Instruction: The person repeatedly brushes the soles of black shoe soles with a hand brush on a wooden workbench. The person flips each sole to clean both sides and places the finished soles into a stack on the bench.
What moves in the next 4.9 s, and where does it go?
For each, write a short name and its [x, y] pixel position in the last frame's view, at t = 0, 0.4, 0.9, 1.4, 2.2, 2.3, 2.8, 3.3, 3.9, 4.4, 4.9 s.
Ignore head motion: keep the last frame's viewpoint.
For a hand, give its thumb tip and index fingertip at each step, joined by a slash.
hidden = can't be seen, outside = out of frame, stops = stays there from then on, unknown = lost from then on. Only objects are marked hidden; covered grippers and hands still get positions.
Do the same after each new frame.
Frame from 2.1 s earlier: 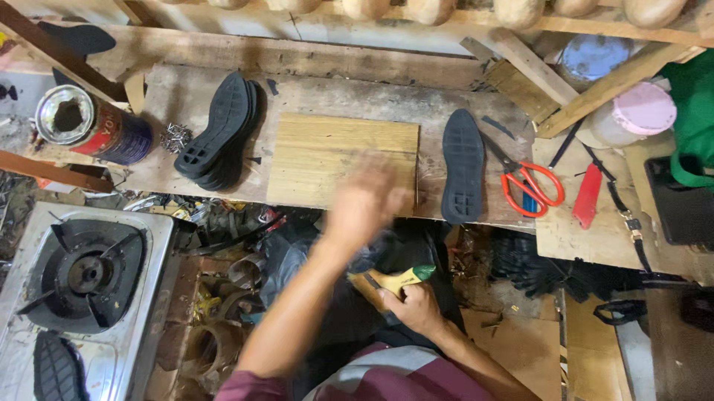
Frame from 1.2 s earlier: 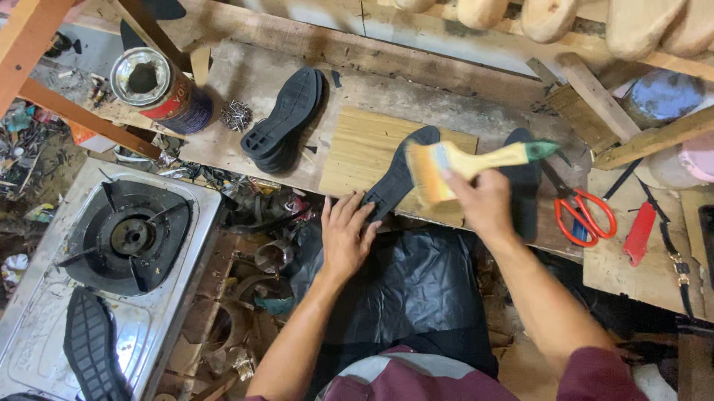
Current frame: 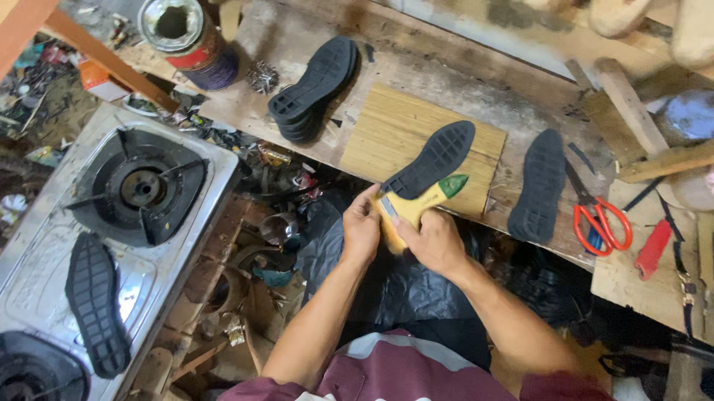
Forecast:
wide brush with green-tipped yellow handle: [413, 208] [446, 187] [435, 197] [421, 211] [462, 189] [497, 168] [426, 158] [447, 148] [480, 131] [445, 278] [437, 283]
black rubber shoe sole: [431, 163] [434, 158] [433, 164] [432, 165] [431, 168] [425, 178] [402, 191] [411, 178] [417, 184] [480, 162] [554, 193]
left hand: [380, 207]/[380, 182] [375, 199]/[381, 186] [360, 194]/[384, 189] [363, 192]/[386, 187] [389, 209]/[381, 187] [397, 225]/[388, 190] [372, 209]/[385, 217] [374, 207]/[386, 215] [370, 210]/[381, 221] [442, 217]/[447, 192] [538, 257]/[553, 240]
right hand: [410, 205]/[416, 203] [424, 201]/[434, 206] [422, 206]/[427, 202] [415, 216]/[419, 207] [451, 204]/[453, 197] [479, 177]/[483, 174] [419, 174]/[422, 171] [436, 161]/[442, 151] [469, 146]/[479, 148] [434, 293]/[424, 271] [422, 310]/[425, 302]

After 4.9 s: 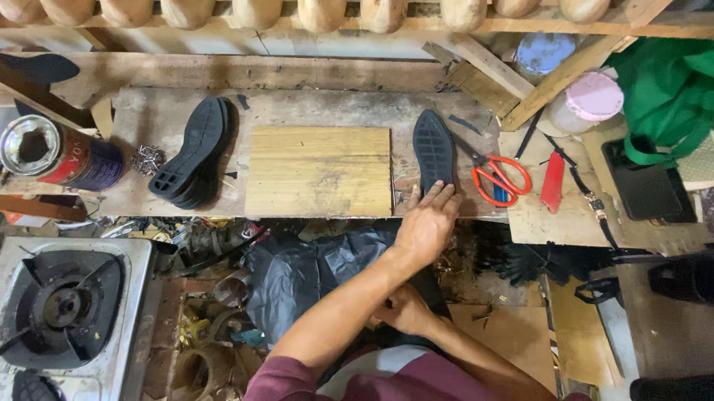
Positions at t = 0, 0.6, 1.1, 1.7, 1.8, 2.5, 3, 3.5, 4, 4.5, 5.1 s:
wide brush with green-tipped yellow handle: [372, 276] [373, 283] [374, 250] [362, 102] [363, 108] [354, 206] [367, 179] [344, 208] [328, 164] [392, 162] [326, 107]
black rubber shoe sole: [435, 156] [411, 148] stops
black rubber shoe sole: [193, 147] [193, 147] [256, 162] [324, 178] [333, 177] [341, 164] [339, 164] [338, 172] [334, 177] [324, 169] [318, 180]
left hand: [448, 218]/[454, 197] [254, 157]/[237, 131] [254, 202]/[232, 185] [315, 226]/[293, 206] [305, 224]/[289, 205] [316, 215]/[318, 203] [315, 213]/[316, 203] [306, 217]/[311, 207] [304, 216]/[308, 207] [308, 219]/[303, 202] [293, 221]/[297, 211]
right hand: [370, 307]/[372, 298] [369, 296]/[371, 289] [368, 260]/[362, 251] [350, 118]/[360, 110] [352, 122]/[363, 115] [347, 209]/[356, 203] [348, 208]/[360, 209] [334, 231]/[338, 219] [334, 180]/[342, 177] [377, 171]/[381, 163] [317, 131]/[325, 127]

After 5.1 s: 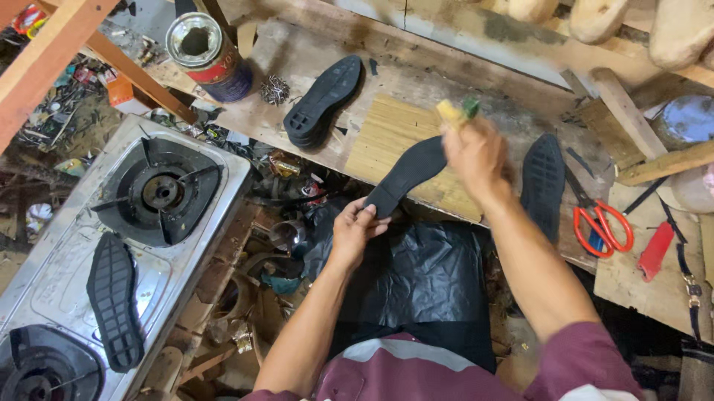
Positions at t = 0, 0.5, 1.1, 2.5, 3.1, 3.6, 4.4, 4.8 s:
wide brush with green-tipped yellow handle: [454, 113] [423, 152] [481, 123] [425, 280] [465, 230] [458, 127] [433, 207] [432, 207]
black rubber shoe sole: [406, 176] [402, 183] [406, 179] [544, 187] stops
black rubber shoe sole: [322, 97] [322, 97] [322, 97] [322, 97] [397, 158] [409, 182] [420, 173] [422, 170]
left hand: [372, 206]/[376, 198] [377, 200]/[384, 193] [368, 208]/[374, 201] [416, 157]/[416, 129] [376, 195]/[366, 175] [379, 217]/[376, 202] [380, 217]/[379, 197] [372, 210]/[380, 197]
right hand: [436, 131]/[443, 131] [411, 164]/[420, 160] [468, 133]/[476, 130] [412, 286]/[417, 277] [451, 234]/[448, 220] [449, 141]/[453, 128] [412, 219]/[417, 215] [417, 218]/[423, 216]

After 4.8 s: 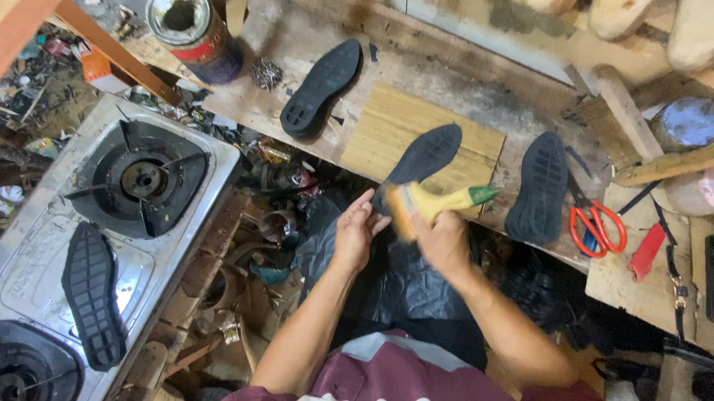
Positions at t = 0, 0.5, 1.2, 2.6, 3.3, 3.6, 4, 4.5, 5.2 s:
wide brush with green-tipped yellow handle: [428, 205] [426, 196] [410, 192] [391, 225] [415, 154] [430, 161] [418, 157] [413, 275] [395, 264]
black rubber shoe sole: [418, 165] [419, 166] [419, 165] [405, 164] [400, 159] [402, 162] [395, 168] [473, 157] [562, 194]
left hand: [366, 206]/[374, 191] [349, 199]/[370, 191] [378, 203]/[377, 189] [355, 192]/[374, 192] [361, 188]/[374, 186] [359, 189]/[372, 187] [352, 188]/[363, 184] [441, 211]/[441, 183] [537, 258]/[551, 239]
right hand: [413, 216]/[419, 213] [406, 213]/[409, 208] [417, 204]/[424, 195] [384, 234]/[385, 218] [406, 168]/[419, 168] [420, 177]/[438, 174] [437, 168]/[433, 161] [406, 283]/[408, 272] [404, 281]/[414, 275]

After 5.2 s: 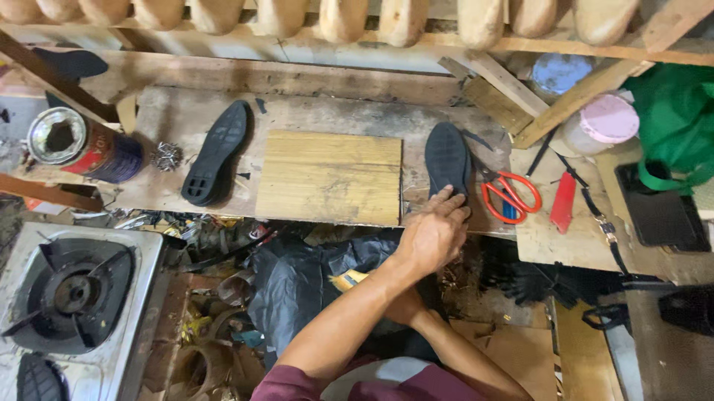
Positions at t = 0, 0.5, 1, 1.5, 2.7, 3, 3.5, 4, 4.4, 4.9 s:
wide brush with green-tipped yellow handle: [349, 281] [371, 281] [398, 121] [362, 142] [326, 245] [323, 246] [327, 229] [339, 170] [345, 157] [376, 134]
black rubber shoe sole: [448, 167] [434, 165] stops
black rubber shoe sole: [216, 151] [216, 151] [217, 143] [326, 198] [328, 188] [331, 189] [333, 184] [332, 179] [331, 200] [334, 195]
left hand: [461, 231]/[466, 210] [266, 178]/[254, 158] [217, 188]/[196, 177] [315, 241]/[303, 224] [279, 237]/[302, 221] [279, 236]/[304, 219] [283, 233]/[298, 217] [318, 224]/[313, 210] [316, 238]/[310, 222] [317, 238]/[310, 222]
right hand: [362, 294]/[372, 285] [366, 291]/[367, 280] [389, 136]/[399, 128] [353, 161]/[365, 154] [322, 249]/[329, 244] [317, 256]/[319, 245] [319, 241]/[330, 235] [335, 185]/[342, 174] [347, 162]/[347, 148] [364, 150]/[375, 151]

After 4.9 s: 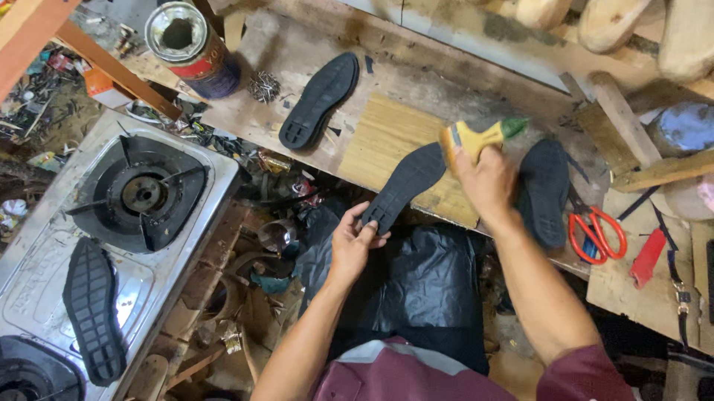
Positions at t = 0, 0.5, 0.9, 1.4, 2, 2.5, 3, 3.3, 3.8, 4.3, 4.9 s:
wide brush with green-tipped yellow handle: [474, 141] [410, 242] [489, 190] [400, 185] [425, 169] [399, 231] [467, 154] [422, 277] [395, 273] [398, 270] [413, 263]
black rubber shoe sole: [404, 186] [408, 182] [405, 177] [403, 170] [398, 182] [399, 183] [379, 183] [392, 165] [530, 194] [533, 188] [537, 192]
left hand: [374, 222]/[370, 204] [375, 218]/[371, 200] [369, 211]/[372, 201] [361, 215]/[374, 209] [360, 216]/[372, 209] [337, 211]/[368, 209] [346, 213]/[357, 201] [398, 218]/[398, 192] [555, 257]/[547, 241] [572, 269]/[558, 234] [310, 140]/[295, 120]
right hand: [457, 154]/[465, 157] [402, 244]/[405, 231] [466, 193]/[466, 192] [403, 188]/[411, 185] [413, 187]/[419, 179] [393, 245]/[388, 223] [450, 166]/[461, 157] [414, 284]/[420, 271] [406, 291]/[415, 279] [403, 291]/[413, 276] [402, 273]/[417, 277]

